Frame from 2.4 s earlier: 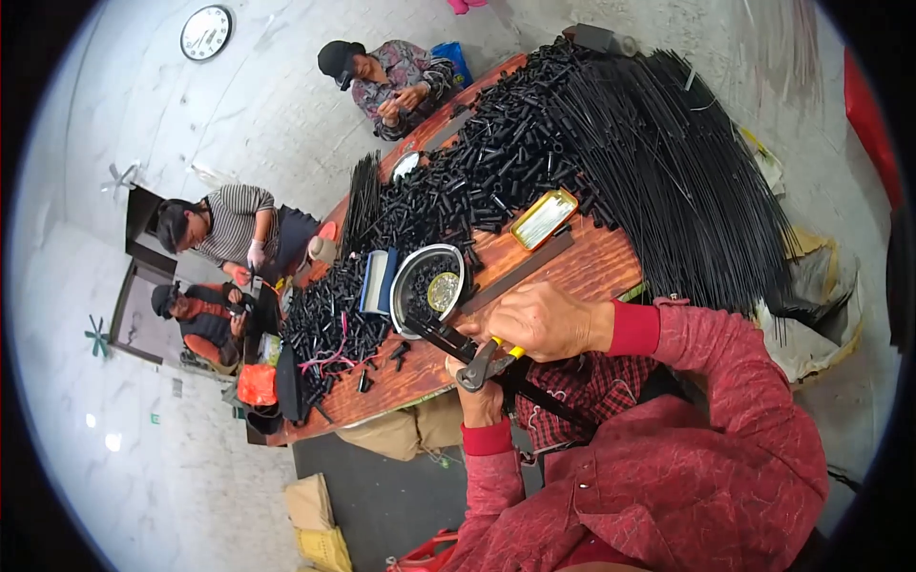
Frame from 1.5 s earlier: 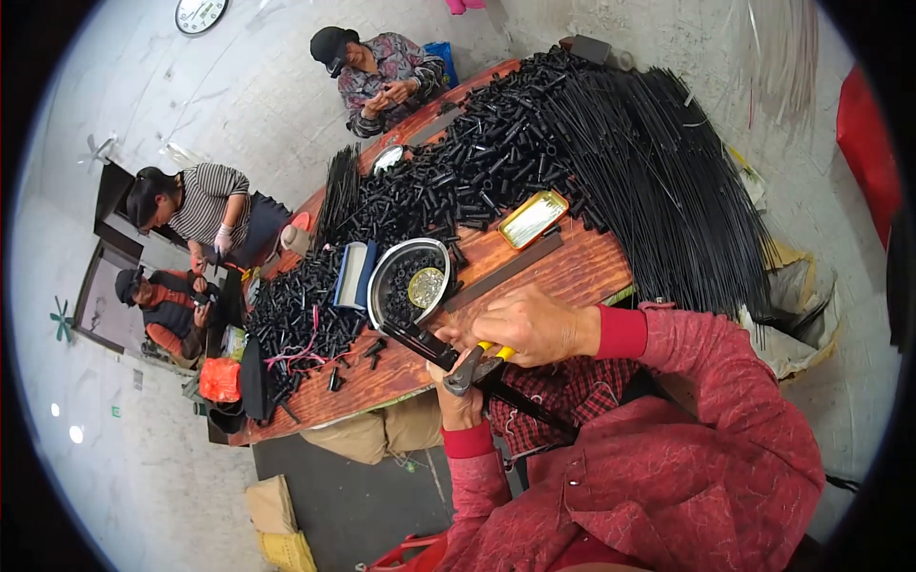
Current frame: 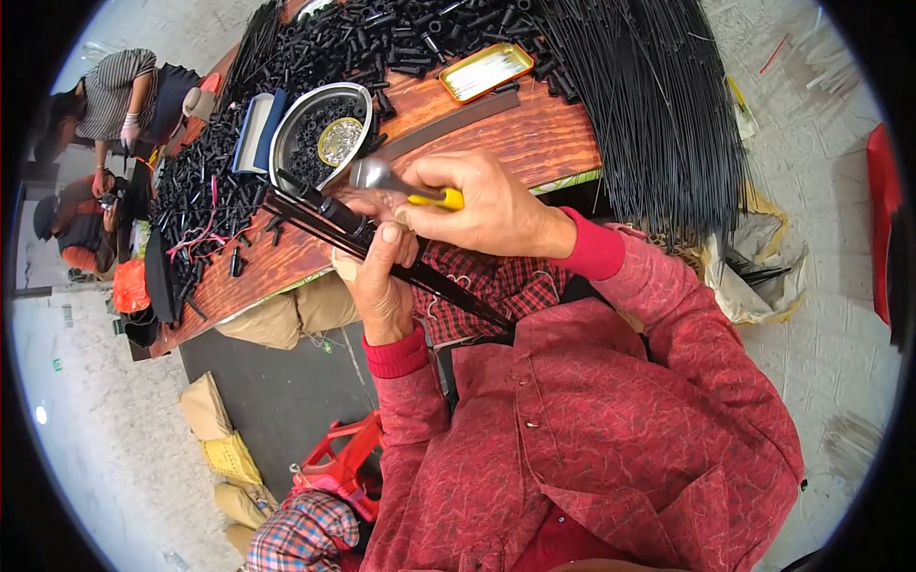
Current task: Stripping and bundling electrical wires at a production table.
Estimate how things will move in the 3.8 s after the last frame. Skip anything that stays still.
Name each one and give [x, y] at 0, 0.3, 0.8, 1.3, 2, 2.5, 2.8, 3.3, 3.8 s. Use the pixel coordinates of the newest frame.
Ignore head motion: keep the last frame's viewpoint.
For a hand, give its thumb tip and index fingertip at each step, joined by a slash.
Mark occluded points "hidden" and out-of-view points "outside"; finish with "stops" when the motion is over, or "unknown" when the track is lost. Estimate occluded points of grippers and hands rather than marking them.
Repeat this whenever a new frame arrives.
yellow-handled end-cutting pliers: [429, 196] [414, 181] [415, 185] [414, 185] [415, 209] [418, 251] [418, 247] [456, 213] [459, 207]
black umbrella rib frame: [384, 253] [389, 252] [386, 256] [388, 257] [382, 254] [394, 263] [394, 268] [380, 269] [379, 274]
left hand: [389, 226]/[370, 205] [366, 238]/[365, 190] [367, 236]/[364, 192] [367, 232]/[362, 191] [367, 228]/[355, 193] [388, 226]/[364, 204] [386, 234]/[360, 210] [389, 241]/[359, 180] [400, 259]/[368, 186]
right hand: [407, 214]/[412, 203] [392, 213]/[395, 220] [383, 208]/[383, 218] [379, 208]/[384, 219] [395, 221]/[394, 206] [420, 232]/[400, 214] [409, 236]/[397, 216] [442, 235]/[447, 241] [461, 240]/[467, 240]

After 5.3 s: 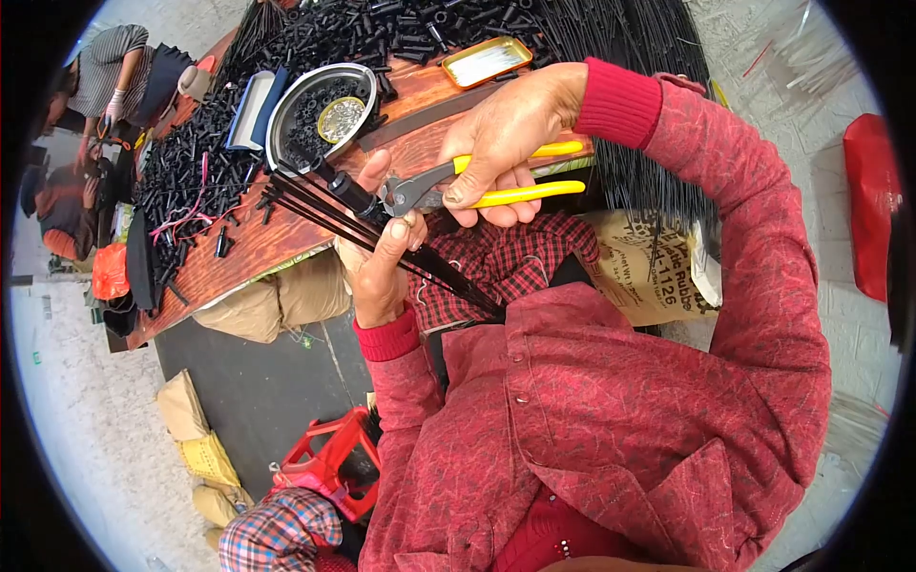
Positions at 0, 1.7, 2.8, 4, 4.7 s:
yellow-handled end-cutting pliers: [469, 179] [444, 284] [503, 248] [442, 177] [428, 168]
black umbrella rib frame: [385, 237] [367, 258] [370, 261] [385, 239] [381, 236]
left hand: [408, 221]/[381, 159] [393, 267]/[387, 192] [398, 259]/[396, 185] [405, 216]/[379, 168] [378, 215]/[374, 171]
right hand: [449, 211]/[478, 223] [399, 260]/[434, 315] [464, 279]/[511, 283] [415, 201]/[418, 203] [393, 189]/[401, 203]

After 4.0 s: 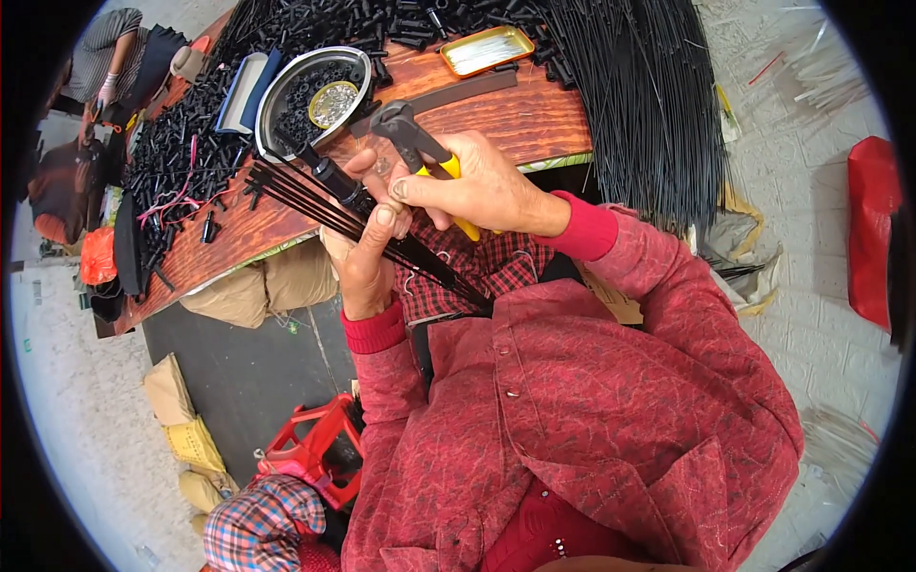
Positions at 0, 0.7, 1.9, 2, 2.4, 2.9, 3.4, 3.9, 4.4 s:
yellow-handled end-cutting pliers: [434, 167] [420, 158] [419, 158] [420, 157] [420, 156] [415, 160] [409, 154] [402, 159] [409, 168]
left hand: [394, 207]/[368, 156] [365, 205]/[364, 158] [369, 207]/[362, 163] [368, 208]/[362, 164] [370, 207]/[363, 162] [373, 202]/[364, 163] [374, 199]/[364, 158] [372, 199]/[362, 157] [363, 207]/[372, 177]
right hand: [404, 192]/[407, 193] [382, 178]/[390, 194] [379, 176]/[370, 185] [379, 177]/[367, 182] [380, 176]/[371, 183] [377, 175]/[383, 181] [375, 174]/[379, 181] [376, 174]/[380, 180] [383, 171]/[385, 172]

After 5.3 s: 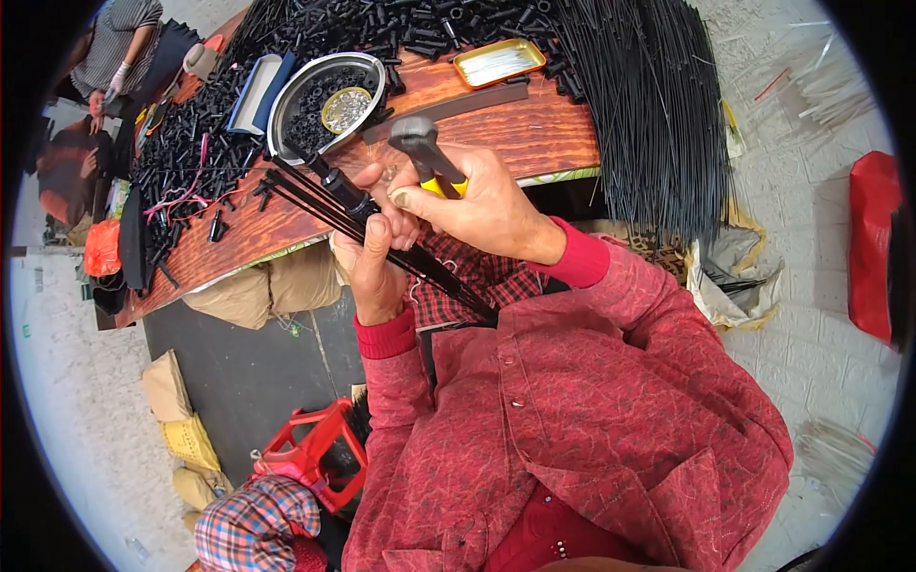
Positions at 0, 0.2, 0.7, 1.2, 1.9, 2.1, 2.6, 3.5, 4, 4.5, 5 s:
yellow-handled end-cutting pliers: [442, 177] [446, 218] [448, 235] [464, 188] [456, 178] [456, 179] [457, 188] [451, 207] [462, 210] [461, 223] [474, 230]
black umbrella rib frame: [379, 236] [379, 233] [379, 237] [377, 240] [374, 237] [373, 238] [372, 242] [371, 247] [372, 254] [373, 262] [380, 265]
left hand: [375, 219]/[371, 169] [385, 212]/[373, 173] [403, 212]/[375, 178] [395, 217]/[374, 170] [401, 221]/[381, 168] [402, 222]/[383, 170] [401, 230]/[388, 181] [393, 240]/[384, 186] [405, 263]/[406, 191] [401, 281]/[414, 202] [415, 286]/[426, 206]
right hand: [402, 195]/[399, 197] [413, 209]/[409, 200] [430, 216]/[430, 203] [433, 211]/[427, 215] [451, 203]/[449, 211] [450, 204]/[450, 213] [440, 219]/[450, 228] [417, 233]/[448, 244] [430, 252]/[482, 245] [428, 259]/[485, 257] [452, 275]/[396, 246]

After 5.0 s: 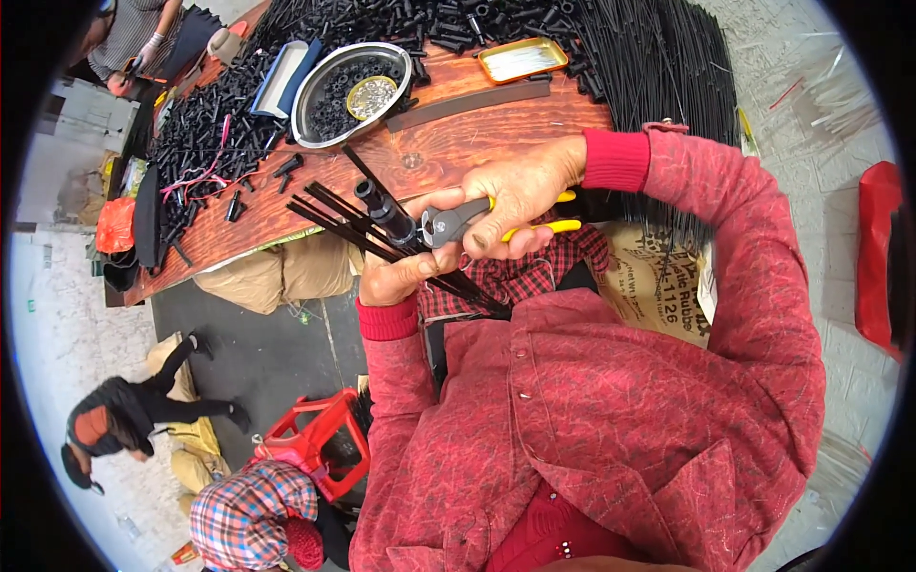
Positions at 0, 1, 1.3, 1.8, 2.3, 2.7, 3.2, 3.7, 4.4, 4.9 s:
yellow-handled end-cutting pliers: [495, 217] [482, 216] [478, 166] [477, 206] [465, 161] [463, 163] [467, 163] [459, 156] [507, 139] [489, 189]
black umbrella rib frame: [402, 246] [394, 231] [397, 223] [407, 223] [409, 215] [408, 217] [407, 214] [407, 211] [400, 215] [396, 214]
left hand: [436, 267]/[450, 192] [418, 240]/[431, 175] [416, 211]/[404, 147] [428, 203]/[403, 151] [396, 192]/[403, 146] [398, 193]/[401, 148] [400, 194]/[404, 148] [403, 185]/[402, 147] [365, 193]/[392, 138] [356, 190]/[388, 143]
right hand: [473, 259]/[418, 230] [461, 243]/[491, 263] [442, 209]/[440, 203] [447, 210]/[441, 191] [423, 161]/[425, 177] [419, 164]/[400, 168] [421, 161]/[418, 178] [415, 161]/[406, 171] [462, 113]/[448, 141] [473, 200]/[474, 218]

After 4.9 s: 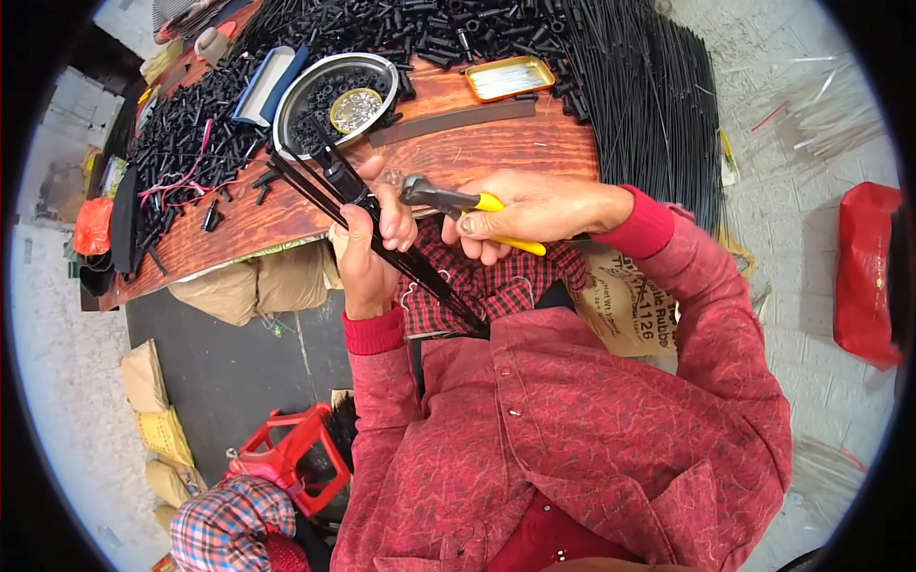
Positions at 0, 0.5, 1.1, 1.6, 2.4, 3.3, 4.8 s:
yellow-handled end-cutting pliers: [475, 209] [467, 200] [476, 186] [483, 201] [492, 197] [453, 167] [463, 198]
black umbrella rib frame: [379, 232] [381, 231] [396, 227] [395, 235] [400, 229] [387, 229] [389, 232]
left hand: [340, 205]/[374, 158] [355, 207]/[390, 161] [376, 199]/[401, 154] [378, 213]/[411, 167] [386, 207]/[413, 164] [354, 198]/[400, 175] [355, 199]/[389, 170]
right hand: [459, 219]/[458, 237] [452, 216]/[449, 227] [476, 197]/[489, 188] [474, 213]/[495, 215] [465, 212]/[493, 231] [458, 189]/[473, 174] [459, 210]/[477, 220]

